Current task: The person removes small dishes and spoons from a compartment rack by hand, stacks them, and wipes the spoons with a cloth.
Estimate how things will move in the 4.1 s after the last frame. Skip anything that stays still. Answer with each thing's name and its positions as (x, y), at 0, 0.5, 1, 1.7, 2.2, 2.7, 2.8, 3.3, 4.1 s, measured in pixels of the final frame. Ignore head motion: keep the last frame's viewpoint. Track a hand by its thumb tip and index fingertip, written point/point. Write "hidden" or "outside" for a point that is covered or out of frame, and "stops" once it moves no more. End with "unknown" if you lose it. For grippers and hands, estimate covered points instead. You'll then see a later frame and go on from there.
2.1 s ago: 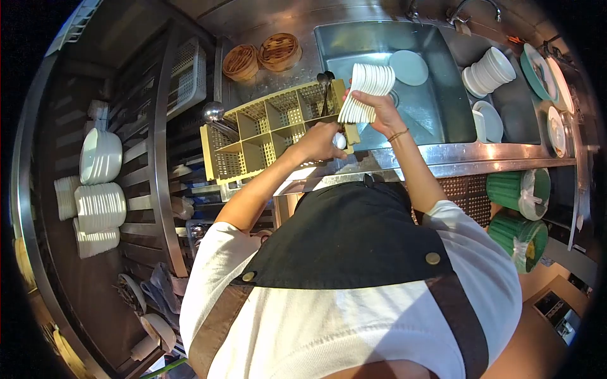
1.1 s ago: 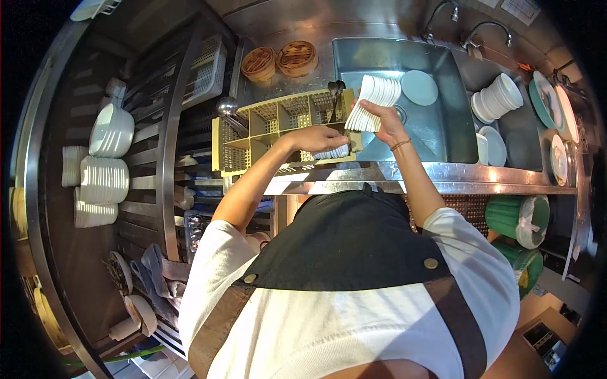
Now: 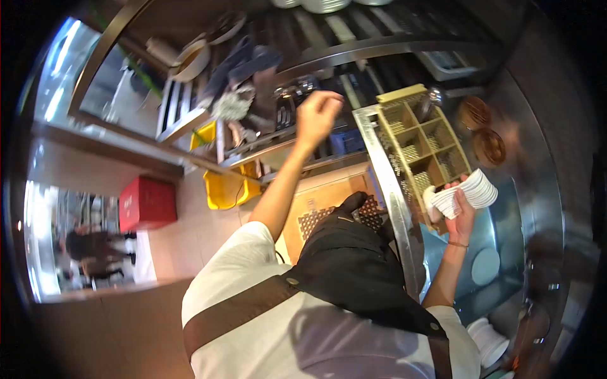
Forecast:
large stack of white soup spoons: (467, 194) (378, 172) (260, 140) (226, 143) (225, 135) (234, 134) (235, 134) (242, 133) (236, 144)
blue-grey cloth: (242, 81) (230, 86) (152, 194) (195, 190) (212, 154) (229, 155) (230, 153) (234, 152) (229, 151)
left hand: (335, 103)/(335, 99) (177, 82)/(181, 80) (132, 182)/(138, 169) (182, 211)/(181, 201) (218, 153)/(211, 142) (228, 139)/(227, 134) (231, 136)/(228, 132) stops
right hand: (459, 192)/(462, 178) (366, 175)/(370, 157) (251, 148)/(254, 134) (221, 152)/(220, 148) (219, 139)/(218, 139) (228, 134)/(234, 130) (231, 132)/(237, 127) (237, 123)/(241, 120) (229, 143)/(229, 143)

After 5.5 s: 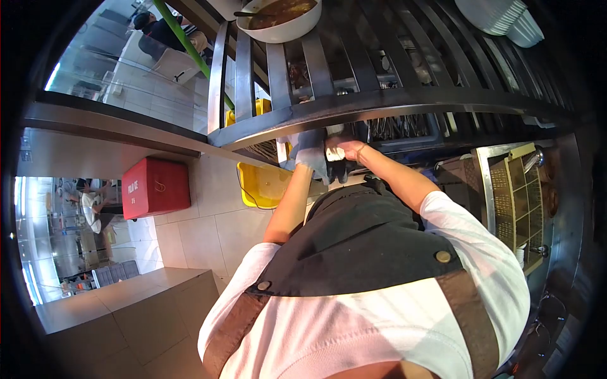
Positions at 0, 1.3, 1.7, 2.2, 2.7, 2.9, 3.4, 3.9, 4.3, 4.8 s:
blue-grey cloth: (311, 153) (305, 151) (310, 159) (307, 186) (304, 164) (303, 157) (309, 155) (305, 154) (309, 155) (303, 155)
left hand: (321, 132)/(319, 125) (310, 135)/(307, 129) (311, 144)/(305, 136) (315, 177)/(307, 164) (308, 152)/(301, 140) (313, 138)/(305, 125) (317, 142)/(316, 140) (310, 138)/(308, 139) (321, 147)/(316, 143) (313, 143)/(308, 140)
right hand: (325, 139)/(321, 141) (320, 154)/(320, 155) (326, 138)/(326, 137) (329, 139)/(332, 128) (319, 140)/(315, 140) (317, 146)/(314, 150) (326, 147)/(325, 149) (319, 151)/(318, 153) (325, 148)/(323, 150) (320, 154)/(320, 156)

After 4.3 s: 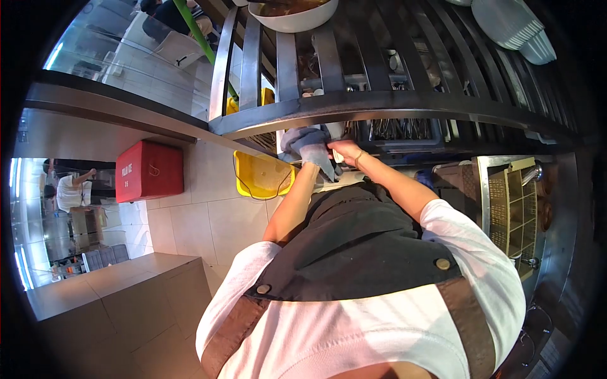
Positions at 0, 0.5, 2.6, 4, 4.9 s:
large stack of white soup spoons: (336, 142) (333, 146) (327, 129) (339, 138) (335, 132)
blue-grey cloth: (309, 149) (304, 148) (279, 182) (315, 154) (314, 157)
left hand: (322, 141)/(317, 137) (314, 137)/(310, 133) (299, 174)/(304, 162) (325, 137)/(326, 130) (328, 150)/(325, 148)
right hand: (327, 143)/(325, 144) (322, 149)/(321, 151) (323, 127)/(325, 130) (326, 129)/(324, 134) (326, 142)/(326, 148)

